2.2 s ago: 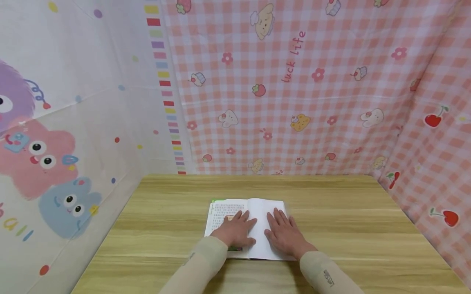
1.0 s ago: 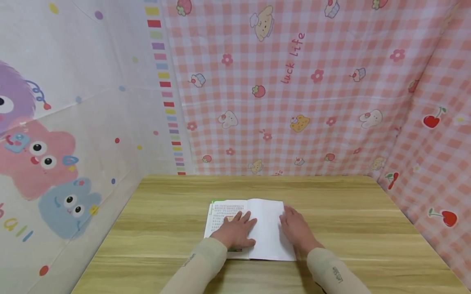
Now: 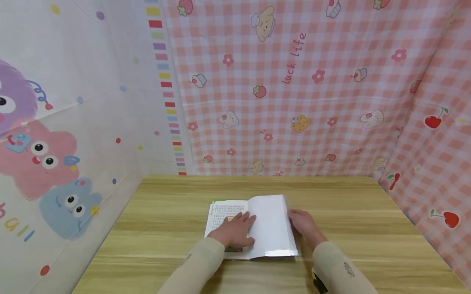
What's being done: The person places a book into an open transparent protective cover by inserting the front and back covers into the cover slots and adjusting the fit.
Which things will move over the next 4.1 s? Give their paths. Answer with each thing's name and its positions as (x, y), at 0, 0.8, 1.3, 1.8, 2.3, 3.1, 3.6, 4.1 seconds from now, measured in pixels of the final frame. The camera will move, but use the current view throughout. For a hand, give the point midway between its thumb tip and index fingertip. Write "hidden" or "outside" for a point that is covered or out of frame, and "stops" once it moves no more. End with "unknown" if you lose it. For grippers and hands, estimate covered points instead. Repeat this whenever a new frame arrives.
purple children's book with clear protective cover: (249, 229) (246, 227) (236, 228) (234, 228) (232, 227) (227, 227) (227, 229) (236, 230)
left hand: (253, 224) (256, 206) (249, 198) (242, 203) (227, 206) (212, 215) (207, 222) (216, 222)
right hand: (284, 210) (264, 195) (254, 194) (249, 203) (252, 209) (254, 213) (253, 217) (256, 216)

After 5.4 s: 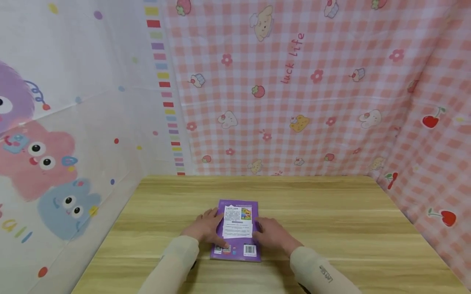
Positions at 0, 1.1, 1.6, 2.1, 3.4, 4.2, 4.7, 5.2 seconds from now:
purple children's book with clear protective cover: (237, 230) (236, 230) (237, 230) (238, 233) (254, 199) (249, 220) (249, 225) (249, 229)
left hand: (226, 225) (224, 223) (227, 226) (242, 224) (243, 188) (226, 209) (226, 213) (228, 216)
right hand: (251, 223) (260, 214) (259, 214) (252, 217) (263, 196) (265, 209) (266, 213) (268, 214)

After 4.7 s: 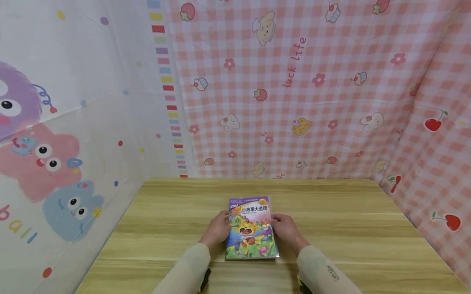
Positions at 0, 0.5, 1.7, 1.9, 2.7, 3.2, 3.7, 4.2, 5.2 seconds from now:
left hand: (228, 216) (230, 219) (235, 230) (235, 231) (237, 227) unknown
right hand: (268, 215) (270, 216) (259, 226) (259, 227) (258, 227) (258, 227) (258, 226) (257, 220) unknown

